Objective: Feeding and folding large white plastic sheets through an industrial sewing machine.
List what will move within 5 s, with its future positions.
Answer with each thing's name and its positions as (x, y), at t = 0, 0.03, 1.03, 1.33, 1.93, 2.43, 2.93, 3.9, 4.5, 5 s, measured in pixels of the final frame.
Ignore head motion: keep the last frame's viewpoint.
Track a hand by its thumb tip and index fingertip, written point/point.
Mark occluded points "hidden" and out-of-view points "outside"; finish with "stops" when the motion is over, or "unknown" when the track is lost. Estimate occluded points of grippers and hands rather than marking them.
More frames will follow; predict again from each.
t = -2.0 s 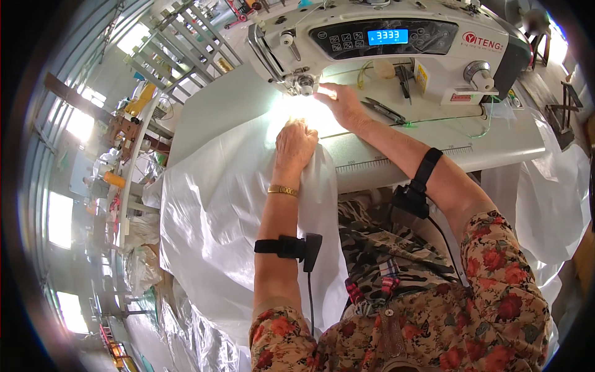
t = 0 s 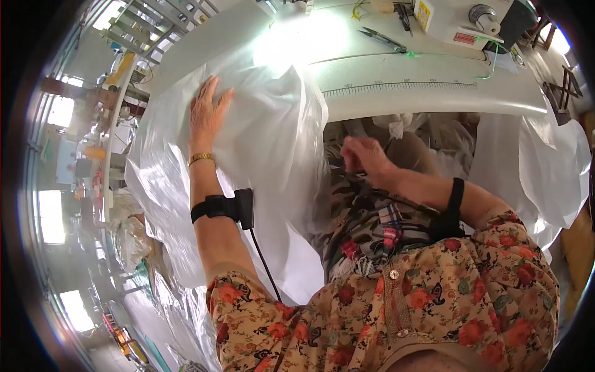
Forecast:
large white woven plastic sheet: (244, 163) (243, 164) (276, 163) (270, 167) (252, 159) (253, 155) (244, 162) (266, 176) (257, 175) (249, 189)
left hand: (231, 91)/(215, 77) (230, 92)/(214, 78) (222, 104)/(209, 96) (248, 124)/(230, 107) (282, 191)/(278, 168) (258, 188)/(255, 178) (295, 181)/(289, 181) (307, 197)/(307, 209) (294, 199)/(290, 213) (325, 202)/(320, 211)
right hand: (329, 166)/(327, 177) (329, 160)/(326, 167) (393, 176)/(391, 187) (379, 157)/(385, 153) (328, 147)/(322, 158) (324, 197)/(331, 198) (318, 197)/(321, 205) (321, 273)/(324, 273) (316, 248)/(306, 237) (389, 160)/(391, 153)

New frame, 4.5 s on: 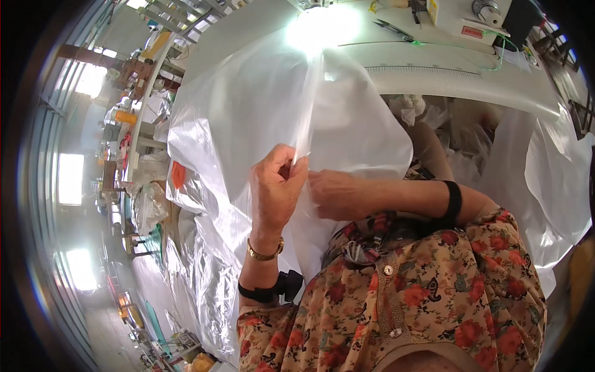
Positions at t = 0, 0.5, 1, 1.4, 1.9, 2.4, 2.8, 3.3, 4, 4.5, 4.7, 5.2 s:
large white woven plastic sheet: (274, 135) (266, 147) (247, 162) (243, 163) (222, 107) (240, 150) (243, 158) (250, 151) (260, 137) (251, 119) (246, 109) (241, 101)
left hand: (302, 157)/(297, 169) (330, 164)/(324, 171) (321, 164)/(326, 160) (312, 158)/(312, 170) (248, 129)/(241, 135) (304, 175)/(303, 177) (302, 175)/(298, 161) (288, 163)/(287, 160) (334, 172)/(334, 160) (326, 133)/(321, 138) (326, 102)/(323, 105) (322, 54)/(320, 54)
right hand: (320, 214)/(312, 202) (399, 140)/(402, 134) (336, 201)/(341, 194) (323, 210)/(321, 201) (268, 164)/(262, 155) (321, 133)/(322, 127) (313, 113)/(310, 106) (311, 106)/(312, 100) (310, 60)/(317, 47) (318, 61)/(318, 43) (319, 58)/(320, 41) (333, 48)/(322, 33)

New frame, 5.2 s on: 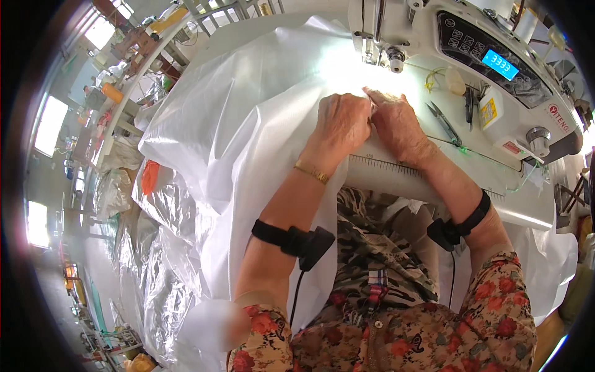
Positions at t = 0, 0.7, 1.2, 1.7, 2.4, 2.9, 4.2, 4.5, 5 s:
large white woven plastic sheet: (251, 139) (247, 180) (253, 170) (254, 171) (278, 178) (276, 185) (285, 223) (281, 225) (270, 228)
left hand: (361, 117)/(358, 116) (279, 128)/(271, 109) (289, 127)/(278, 106) (287, 125)/(276, 105) (300, 181)/(284, 138) (290, 250)/(293, 221) (332, 272)/(332, 276) (325, 272)/(325, 275) (335, 274)/(334, 275)
right hand: (374, 113)/(368, 91) (373, 143)/(366, 126) (279, 215)/(290, 222) (298, 204)/(308, 204) (398, 233)/(409, 229) (328, 200)/(327, 190) (325, 321)/(334, 311) (399, 279)/(394, 271) (351, 308)/(346, 304)

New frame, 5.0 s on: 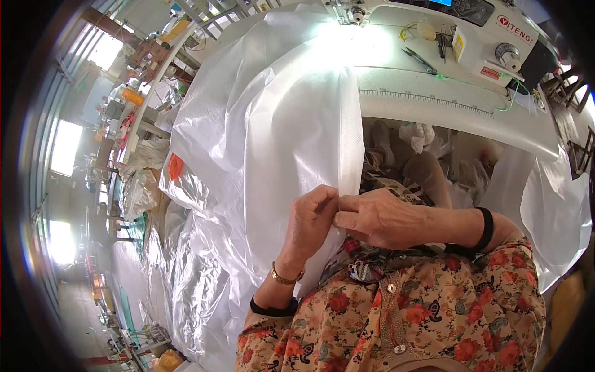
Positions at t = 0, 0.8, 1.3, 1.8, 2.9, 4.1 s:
large white woven plastic sheet: (274, 153) (262, 123) (264, 133) (265, 163) (266, 159) (275, 104)
left hand: (337, 198)/(337, 200) (251, 156)/(246, 160) (318, 204)/(314, 207) (319, 205)/(319, 193) (306, 190)/(307, 181) (343, 143)/(338, 146)
right hand: (356, 232)/(348, 224) (288, 152)/(288, 140) (322, 192)/(317, 186) (329, 155)/(328, 147) (340, 115)/(346, 102) (345, 82)/(355, 63)

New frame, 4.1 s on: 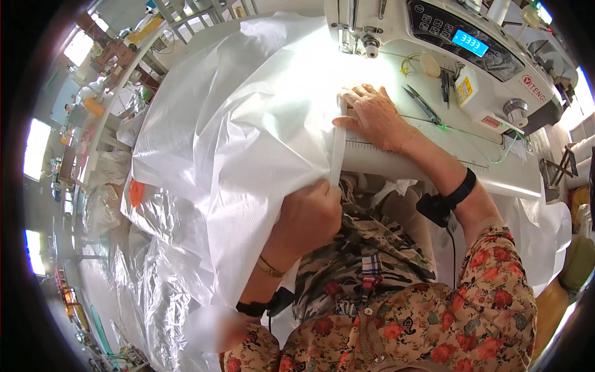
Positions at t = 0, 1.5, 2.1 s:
large white woven plastic sheet: (251, 149) (240, 174) (273, 181)
left hand: (332, 202)/(327, 206) (267, 116)/(269, 111) (268, 117)/(269, 113)
right hand: (333, 123)/(344, 98) (308, 206)/(313, 211) (402, 214)/(402, 222)

